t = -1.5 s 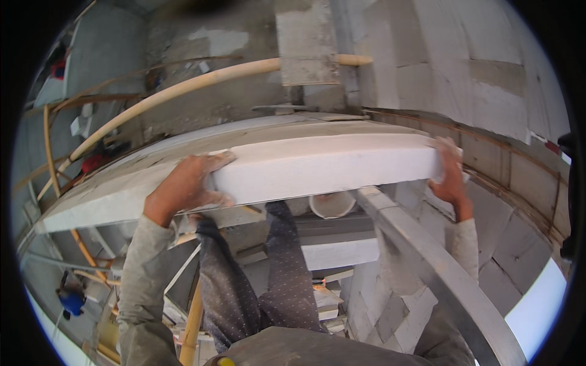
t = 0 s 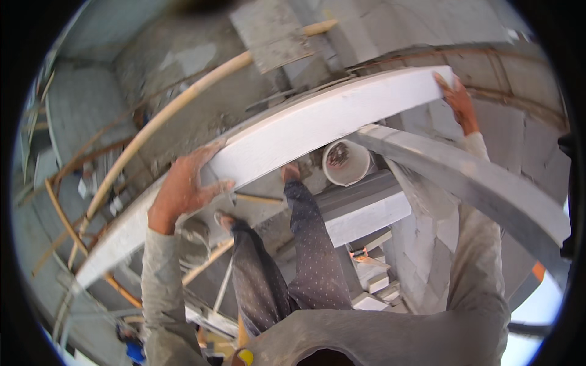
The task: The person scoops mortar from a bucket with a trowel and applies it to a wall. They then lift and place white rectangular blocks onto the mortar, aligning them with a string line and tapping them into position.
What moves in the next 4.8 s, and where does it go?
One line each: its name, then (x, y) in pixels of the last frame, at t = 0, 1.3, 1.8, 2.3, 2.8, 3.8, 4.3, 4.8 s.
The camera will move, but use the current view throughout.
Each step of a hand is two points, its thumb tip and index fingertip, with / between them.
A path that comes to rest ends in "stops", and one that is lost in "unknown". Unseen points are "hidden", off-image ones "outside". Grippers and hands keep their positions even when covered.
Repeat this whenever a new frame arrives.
white rectangular block: (334, 114) (341, 103) stops
thin string line: (316, 149) hidden hidden hidden hidden hidden (386, 136) (360, 135)
left hand: (235, 186)/(225, 135) (258, 158)/(281, 120) (245, 172)/(273, 141) (240, 181)/(269, 147) (234, 185)/(236, 155) (245, 184)/(230, 156) (371, 116)/(364, 115) (347, 131)/(354, 116)
right hand: (435, 77)/(443, 76) (413, 127)/(409, 123) (446, 55)/(431, 66) (399, 65)/(389, 81) (429, 75)/(419, 72) (417, 129)/(405, 127) (392, 127)/(386, 119) (372, 149)/(368, 139)

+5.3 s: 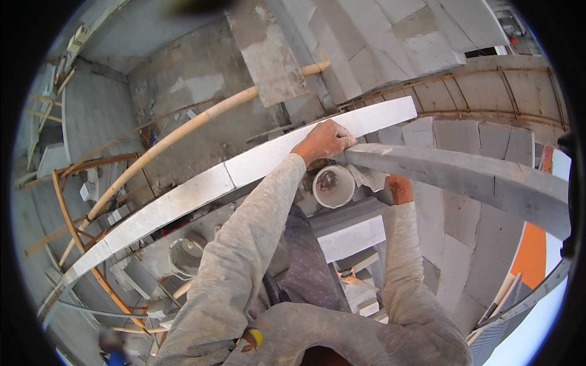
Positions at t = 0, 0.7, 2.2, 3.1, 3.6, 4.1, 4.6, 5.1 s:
thin string line: (355, 145) (351, 148) (347, 148) (337, 168) (380, 200) (342, 115) (378, 123) (356, 150)
left hand: (354, 142)/(348, 144) (350, 147)/(343, 150) (343, 153)/(343, 149) (326, 175)/(332, 175) (368, 212)/(369, 202) (335, 128)/(327, 108) (354, 164)/(348, 143) (377, 147)/(383, 140)
right hand: (383, 154)/(378, 152) (376, 145)/(358, 141) (357, 139)/(361, 140) (372, 113)/(369, 107) (390, 156)/(389, 159) (366, 79)/(369, 79) (437, 100)/(435, 103) (433, 124)/(432, 128)

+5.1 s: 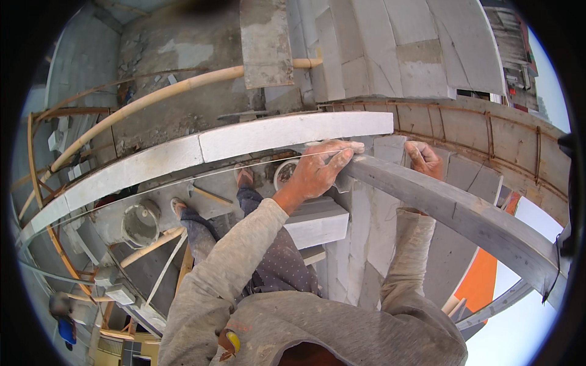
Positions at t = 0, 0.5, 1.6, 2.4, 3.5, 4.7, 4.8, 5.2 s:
thin string line: (330, 151) (328, 143) (296, 174) (165, 257) (122, 239) (161, 308) (161, 299) (167, 282)
left hand: (351, 153)/(358, 148) (352, 148)/(354, 143) (279, 197)/(275, 163) (162, 269)/(161, 241) (139, 264)/(151, 255) (167, 323)/(160, 297) (164, 311)/(162, 289) (161, 287)/(171, 267)
right hand: (408, 145)/(406, 148) (410, 143)/(408, 147) (376, 234)/(404, 196) (159, 278)/(174, 240) (132, 241)/(127, 207) (176, 315)/(164, 301) (178, 305)/(162, 293) (203, 300)/(181, 296)

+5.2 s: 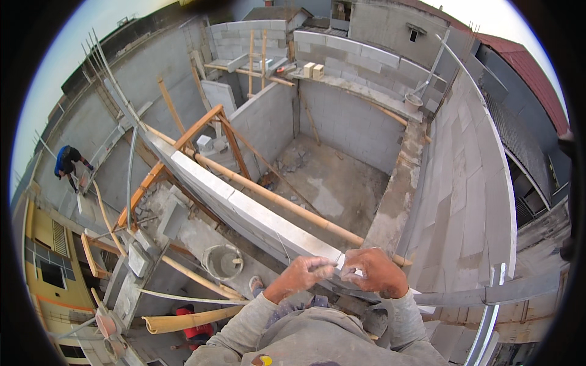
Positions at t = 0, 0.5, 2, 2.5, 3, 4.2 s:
thin string line: (338, 268) (338, 270) (357, 254) (359, 267) (353, 265) (368, 254)
left hand: (330, 268)/(331, 271) (330, 278)/(331, 273) (350, 258)/(340, 260) (350, 266)/(333, 274) (336, 266)/(317, 275) (353, 253)/(346, 252)
right hand: (351, 280)/(347, 272) (347, 275)/(347, 273) (368, 255)/(368, 258) (385, 251)/(386, 249) (386, 240)/(388, 238) (383, 261)/(384, 262)

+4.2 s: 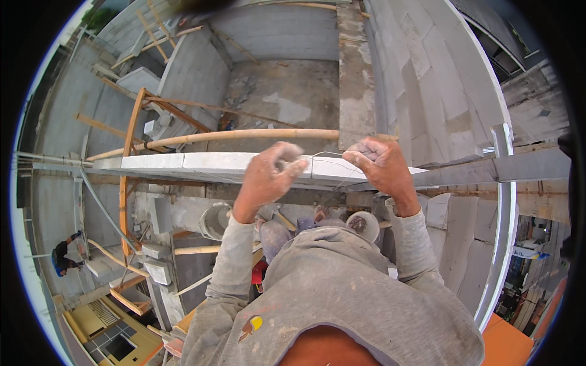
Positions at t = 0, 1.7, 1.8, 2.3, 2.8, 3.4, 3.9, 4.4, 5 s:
left hand: (306, 160)/(298, 162) (326, 152)/(325, 143) (324, 151)/(322, 146) (329, 160)/(329, 149) (327, 159)/(323, 155) (326, 151)/(325, 150) (325, 166)/(323, 163) (324, 157)/(325, 158) (328, 154)/(324, 152)
right hand: (347, 155)/(350, 154) (341, 149)/(344, 154) (344, 150)/(346, 154) (335, 149)/(333, 159) (337, 155)/(335, 158) (335, 158)/(338, 153) (341, 163)/(344, 163) (348, 159)/(350, 161) (345, 165)/(349, 165)

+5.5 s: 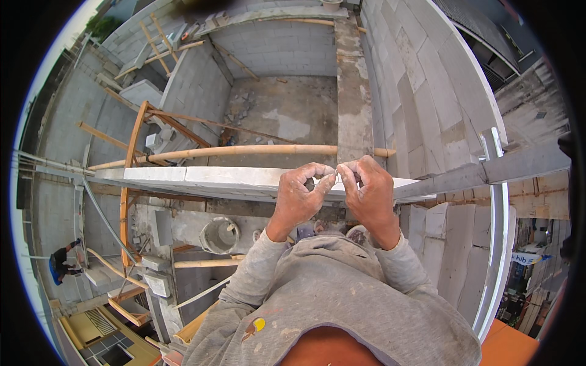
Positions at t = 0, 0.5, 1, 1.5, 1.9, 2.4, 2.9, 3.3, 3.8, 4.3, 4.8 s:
thin string line: (337, 173) (336, 183) (332, 192) (339, 190) (340, 185) (344, 179) (336, 185) (342, 187) (369, 165) (421, 170) (418, 180)
left hand: (332, 177)/(331, 173) (332, 177)/(330, 178) (329, 190)/(325, 189) (332, 186)/(328, 192) (337, 181)/(332, 186) (341, 177)/(335, 178) (334, 179)/(332, 186) (339, 183)/(336, 186) (343, 128)/(338, 130) (421, 164)/(417, 163) (400, 181)/(400, 179)
right hand: (343, 171)/(347, 172) (339, 189)/(332, 166) (338, 197)/(337, 197) (343, 196)/(345, 191) (345, 191)/(349, 190) (350, 185)/(356, 179) (339, 193)/(339, 184) (348, 186)/(349, 194) (406, 214)/(407, 209) (429, 174)/(427, 171) (437, 181)/(448, 187)

